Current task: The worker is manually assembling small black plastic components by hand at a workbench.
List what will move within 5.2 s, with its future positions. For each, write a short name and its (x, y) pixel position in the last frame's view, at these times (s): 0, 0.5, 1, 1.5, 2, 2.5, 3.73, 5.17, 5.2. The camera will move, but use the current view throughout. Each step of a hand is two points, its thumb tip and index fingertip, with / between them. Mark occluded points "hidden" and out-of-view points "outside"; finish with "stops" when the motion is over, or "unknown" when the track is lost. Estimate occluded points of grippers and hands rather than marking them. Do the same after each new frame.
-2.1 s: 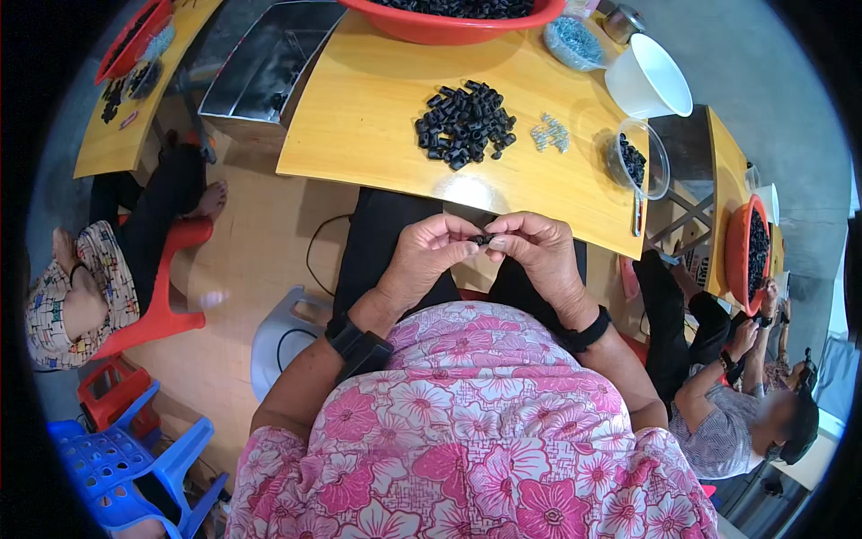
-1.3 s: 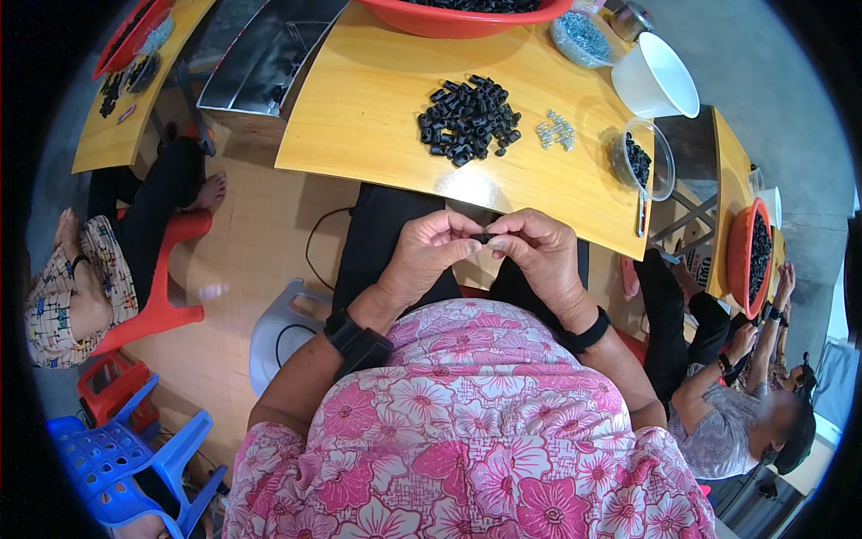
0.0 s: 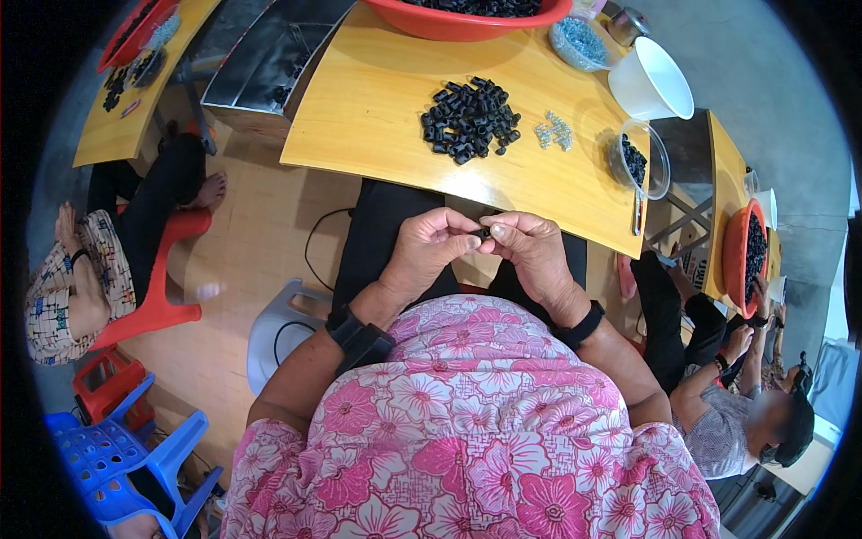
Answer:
right hand: (495, 227)/(485, 223) (491, 230)/(486, 226) (491, 231)/(486, 227) (495, 231)/(476, 236) (496, 233)/(482, 252) (493, 228)/(478, 248) (489, 239)/(483, 230) (498, 233)/(485, 247) (499, 233)/(486, 246)

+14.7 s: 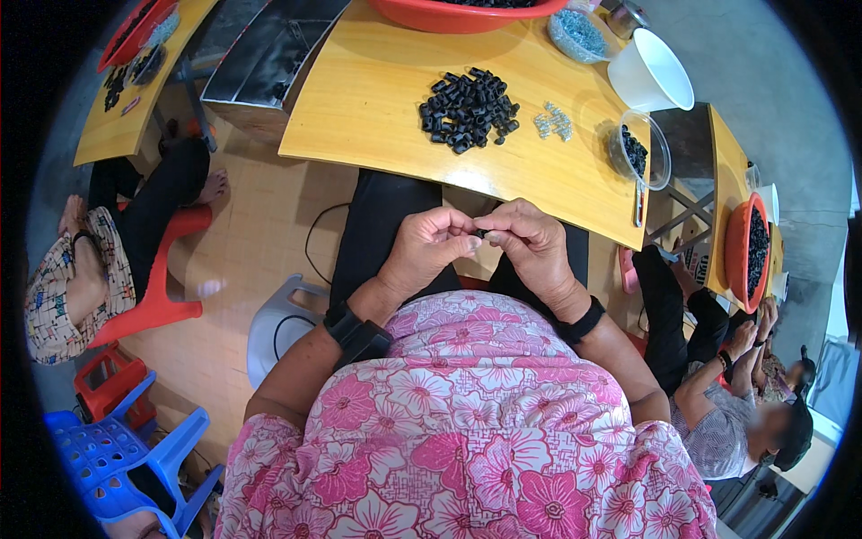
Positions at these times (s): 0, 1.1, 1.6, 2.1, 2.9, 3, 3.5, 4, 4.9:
left hand: (474, 240)/(477, 233) (476, 246)/(478, 236) (476, 242)/(477, 236) (479, 243)/(480, 233) (479, 240)/(481, 229) (481, 242)/(486, 228) (476, 236)/(481, 228) (475, 237)/(480, 233) (479, 252)/(487, 206)
right hand: (491, 236)/(480, 223) (492, 228)/(481, 246) (490, 223)/(484, 247) (497, 224)/(479, 240) (489, 223)/(484, 244) (494, 222)/(488, 244) (499, 219)/(491, 245) (495, 219)/(488, 245) (486, 231)/(474, 229)

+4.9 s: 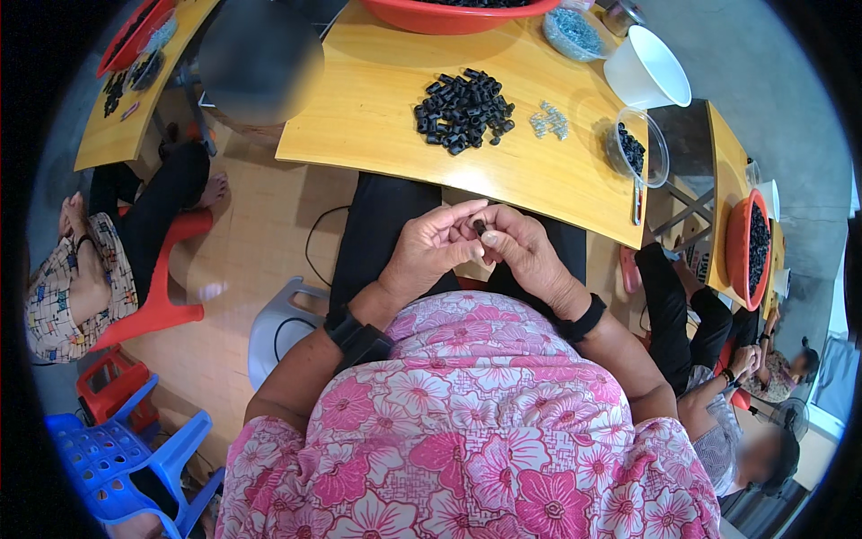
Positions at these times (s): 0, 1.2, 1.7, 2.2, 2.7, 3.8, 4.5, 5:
left hand: (476, 253)/(485, 207) (471, 241)/(477, 233) (470, 234)/(475, 226) (470, 235)/(474, 229) (467, 233)/(472, 227) (473, 248)/(478, 237) (479, 249)/(487, 213) (475, 247)/(482, 233)
right hand: (483, 233)/(472, 230) (492, 231)/(469, 238) (493, 224)/(470, 234) (488, 228)/(481, 222) (485, 230)/(479, 218) (492, 236)/(473, 240) (477, 243)/(468, 231) (498, 228)/(484, 244)

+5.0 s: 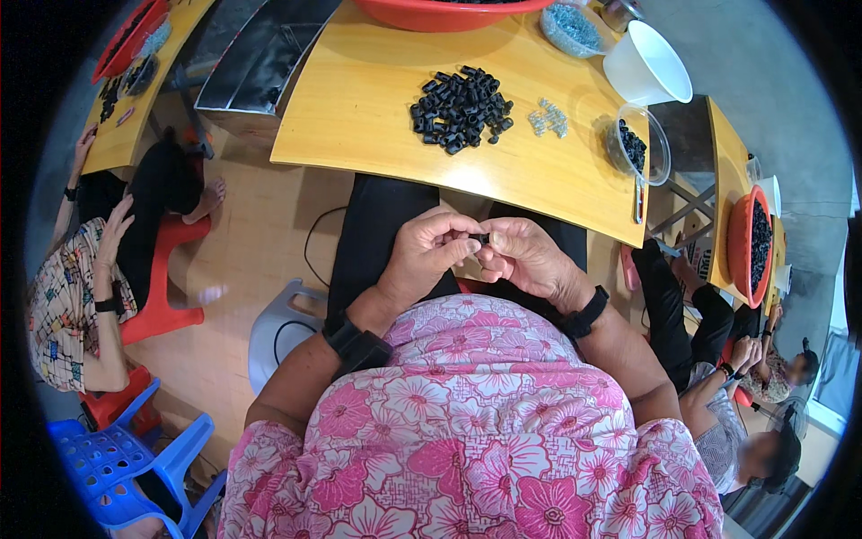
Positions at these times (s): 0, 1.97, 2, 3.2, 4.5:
right hand: (497, 229)/(482, 245) (499, 228)/(477, 241) (501, 228)/(478, 241) (485, 238)/(479, 230) (484, 231)/(476, 228)

